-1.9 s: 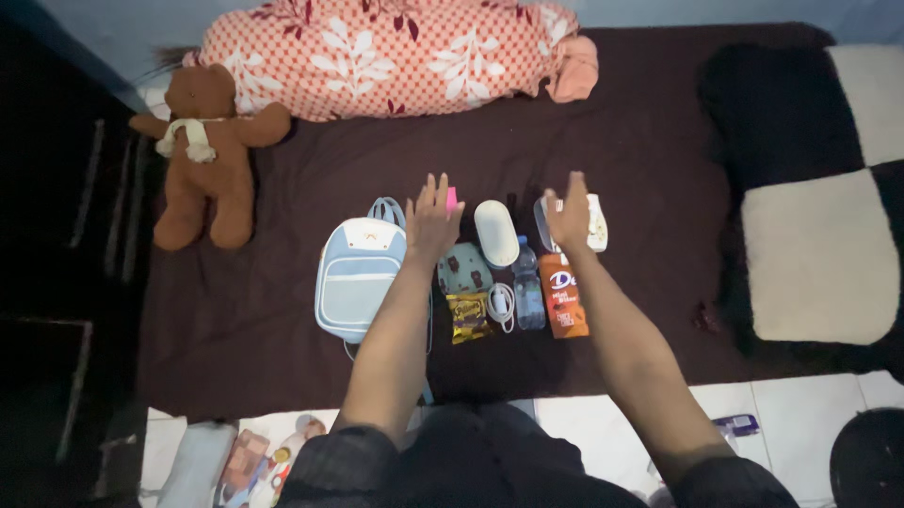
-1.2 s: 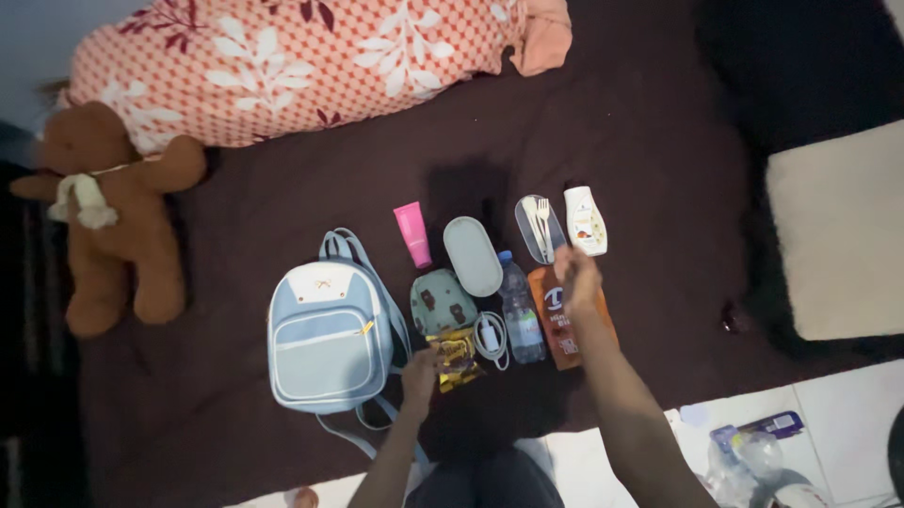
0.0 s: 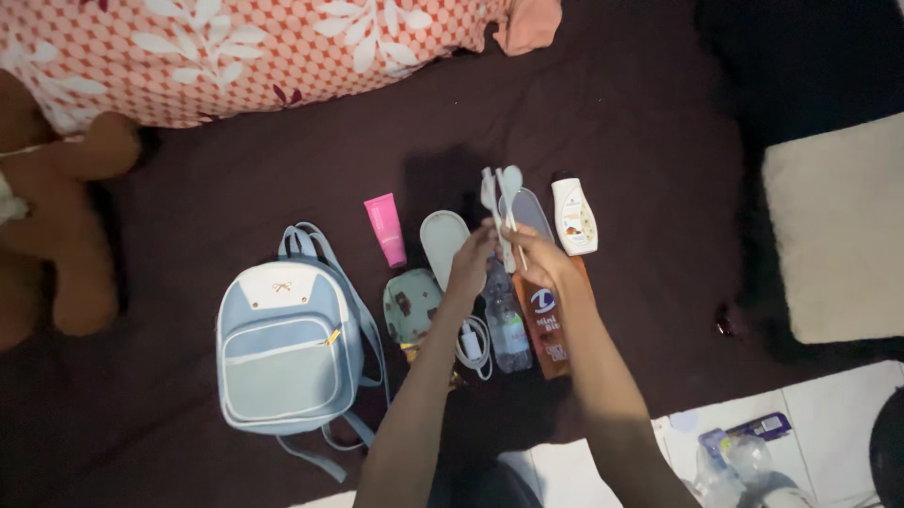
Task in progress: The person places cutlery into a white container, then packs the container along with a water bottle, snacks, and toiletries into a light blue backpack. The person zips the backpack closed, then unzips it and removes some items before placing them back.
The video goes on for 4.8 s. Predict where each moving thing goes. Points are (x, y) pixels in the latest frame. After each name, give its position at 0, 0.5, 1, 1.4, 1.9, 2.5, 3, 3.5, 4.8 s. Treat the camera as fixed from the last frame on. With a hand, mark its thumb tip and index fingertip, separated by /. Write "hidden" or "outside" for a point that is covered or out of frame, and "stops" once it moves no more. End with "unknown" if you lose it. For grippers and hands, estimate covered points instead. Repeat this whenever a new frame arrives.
white plastic spoon: (511, 202) (498, 176) (504, 152) (511, 144) (485, 133) (508, 121) (494, 133) (486, 160) (492, 242)
white plastic fork: (493, 206) (466, 187) (450, 166) (461, 152) (468, 139) (462, 127) (466, 126) (497, 148) (495, 252)
pair of white chopsticks: (501, 212) (471, 184) (465, 161) (463, 151) (452, 135) (440, 122) (442, 123) (457, 153) (456, 239)
left hand: (497, 234)/(501, 213) (474, 190)/(483, 191) (457, 175)/(466, 159) (470, 159)/(477, 145) (473, 153)/(470, 135) (459, 144)/(453, 125) (459, 146)/(452, 126) (463, 179)/(463, 164) (446, 215)/(440, 201)
right hand: (500, 225)/(483, 222) (474, 205)/(472, 203) (508, 168)/(488, 188) (481, 164)/(472, 165) (483, 147)/(464, 152) (507, 134)/(486, 129) (488, 139)/(474, 133) (487, 150)/(473, 164) (477, 268)/(470, 268)

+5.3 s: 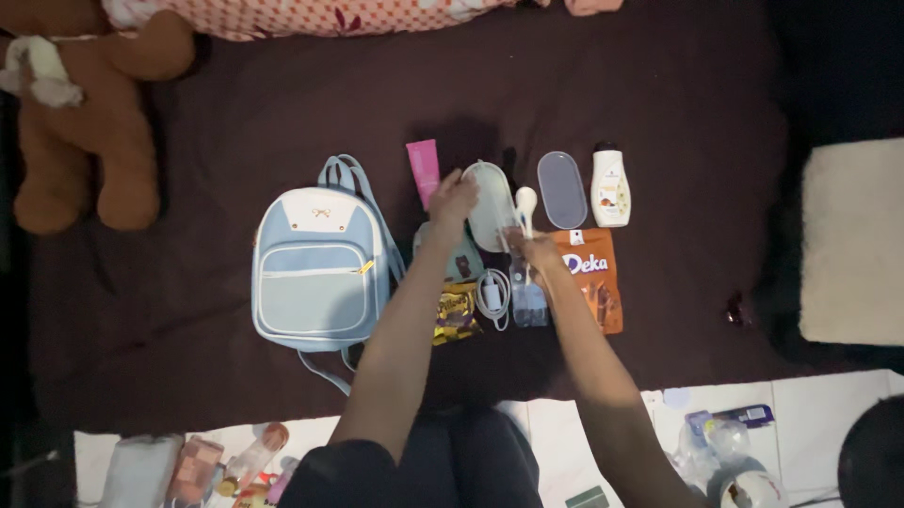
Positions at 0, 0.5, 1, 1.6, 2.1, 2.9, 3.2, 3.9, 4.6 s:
white plastic spoon: (527, 212) (516, 205) (527, 209) (516, 212) (525, 203) (508, 211) (523, 193) (506, 191) (495, 197)
white plastic fork: (527, 220) (514, 212) (521, 218) (511, 220) (519, 212) (505, 215) (512, 203) (474, 198) (476, 200)
left hand: (481, 174)/(473, 158) (488, 212)/(484, 186) (495, 224)/(477, 188) (493, 225)/(478, 216) (499, 221)/(478, 222) (493, 224)/(486, 218) (510, 207)/(502, 207) (482, 215)/(473, 193) (488, 221)/(483, 194)
right hand: (498, 227)/(495, 226) (489, 213)/(491, 221) (507, 223)/(515, 224) (500, 223)/(510, 222) (495, 222)/(500, 220) (496, 231)/(500, 226) (504, 202)/(518, 202) (503, 197)/(499, 191) (497, 207)/(503, 204)

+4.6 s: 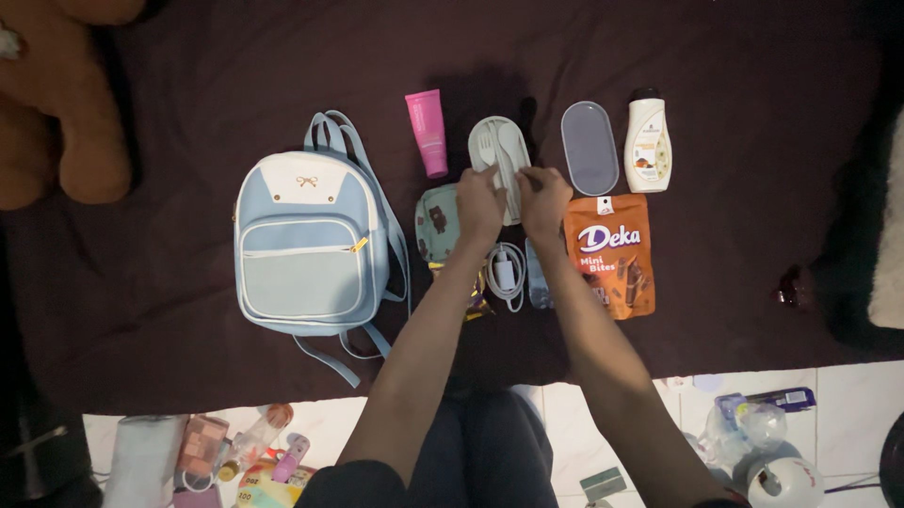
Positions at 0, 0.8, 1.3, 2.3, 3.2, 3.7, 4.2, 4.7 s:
oval lunch box with white top: (499, 167) (499, 167) (499, 167) (502, 169) (462, 105) (467, 74) (503, 103) (498, 90)
translucent oval lid: (589, 148) (566, 130) (502, 166) (502, 168) (461, 102) (467, 65) (504, 93) (502, 82)
black elastic band: (528, 114) (528, 114) (528, 114) (528, 114) (538, 140) (554, 139) (557, 152) (540, 131)
left hand: (505, 185)/(499, 153) (484, 154)/(481, 140) (490, 166)/(476, 143) (500, 162)/(482, 153) (452, 111)/(465, 103) (470, 62)/(493, 82) (509, 97)/(519, 110) (510, 80)/(513, 97)
right hand: (515, 167)/(522, 164) (595, 158)/(587, 147) (534, 185)/(540, 177) (529, 175)/(529, 154) (545, 122)/(534, 137) (529, 137)/(554, 105) (526, 164)/(564, 117) (512, 141)/(558, 79)

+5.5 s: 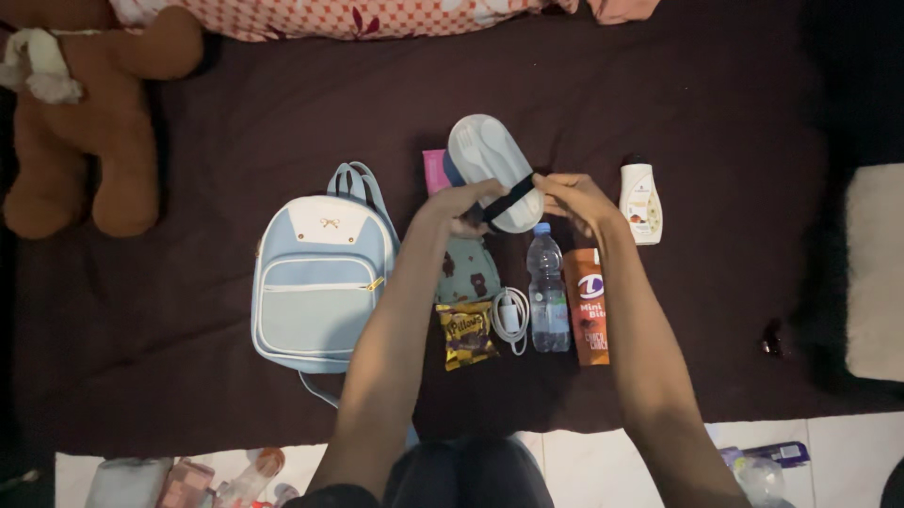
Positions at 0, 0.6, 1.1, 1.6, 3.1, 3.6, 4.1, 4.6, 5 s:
oval lunch box with white top: (494, 172) (480, 174) (480, 175) (483, 167) (512, 186) (515, 181) (515, 200) stops
translucent oval lid: (496, 171) (480, 171) (480, 174) (483, 165) (512, 186) (515, 181) (515, 200) stops
black elastic band: (508, 199) (506, 189) (544, 205) (520, 223) (512, 183) (515, 181) (515, 200) stops
left hand: (510, 183)/(506, 192) (498, 173)/(499, 181) (493, 188)/(475, 186) (492, 179)/(500, 186) (462, 173)/(454, 169) (495, 193)/(484, 180) (512, 218)/(486, 181) (510, 220)/(491, 193) (508, 216)/(481, 178)
right hand: (540, 178)/(537, 194) (536, 198)/(522, 190) (552, 200)/(549, 192) (550, 211)/(518, 203) (530, 204)/(533, 194) (535, 198)/(537, 184) (530, 209)/(546, 190) (530, 217)/(546, 199) (529, 221)/(555, 194)

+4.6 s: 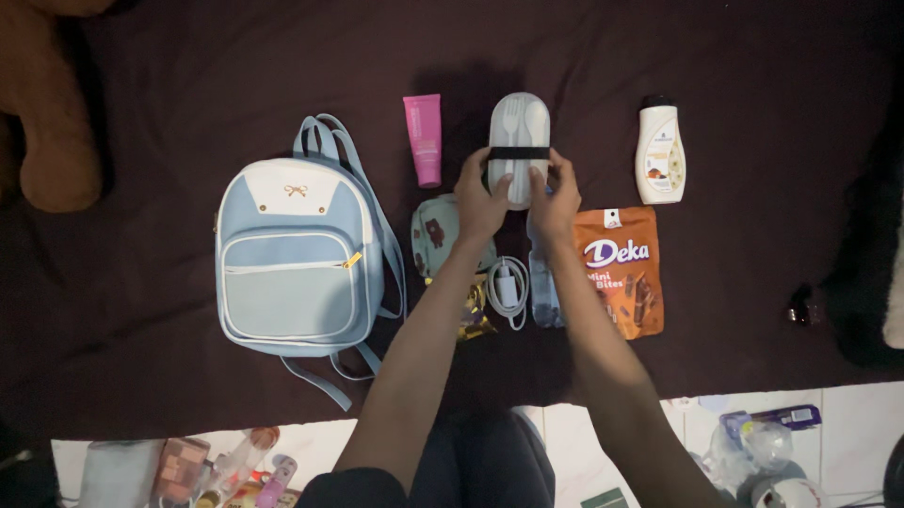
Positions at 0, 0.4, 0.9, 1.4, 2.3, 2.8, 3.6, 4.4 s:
light blue backpack: (298, 255) (298, 255) (298, 255) (307, 252) (293, 167) (301, 156) (302, 160) (296, 176)
left hand: (511, 172)/(489, 141) (508, 168)/(477, 123) (496, 169)/(468, 132) (263, 176)/(253, 167) (266, 173)/(243, 160) (220, 169)/(228, 144) (271, 179)/(264, 176) (309, 164)/(279, 145)
right hand: (534, 167)/(552, 146) (532, 172)/(563, 139) (532, 170)/(561, 141) (379, 197)/(371, 195) (410, 141)/(407, 120) (420, 176)/(428, 130) (368, 139)/(364, 75) (326, 141)/(318, 125)

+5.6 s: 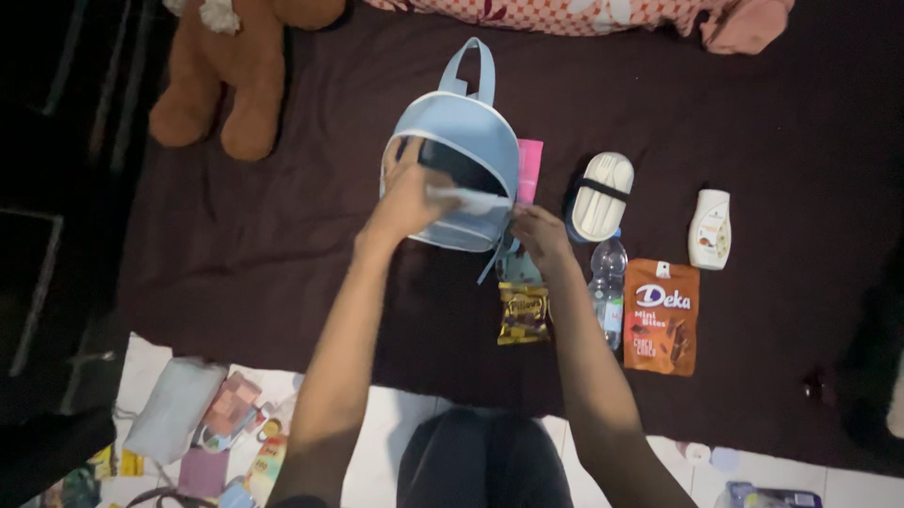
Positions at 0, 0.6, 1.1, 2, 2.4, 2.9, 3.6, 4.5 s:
oval lunch box with white top: (600, 198) (600, 198) (610, 188) (469, 207) (436, 194) (446, 209) (445, 216) (449, 222)
translucent oval lid: (603, 196) (603, 196) (610, 188) (468, 207) (435, 194) (446, 209) (445, 216) (449, 222)
black elastic band: (605, 189) (605, 189) (609, 183) (462, 204) (424, 192) (442, 208) (444, 215) (439, 221)
light blue backpack: (451, 172) (455, 173) (453, 177) (460, 179) (443, 176) (455, 196) (451, 203) (447, 202)
left hand: (464, 205)/(460, 181) (415, 204)/(418, 137) (422, 222)/(410, 144) (436, 247)/(410, 152) (419, 235)/(387, 145) (427, 235)/(415, 187) (419, 249)/(407, 164) (418, 233)/(415, 190)
right hand: (513, 207)/(508, 201) (605, 214)/(585, 225) (608, 209)/(605, 207) (497, 214)/(514, 174) (451, 203)/(482, 176) (463, 211)/(473, 204) (463, 214)/(470, 187) (589, 233)/(622, 232)

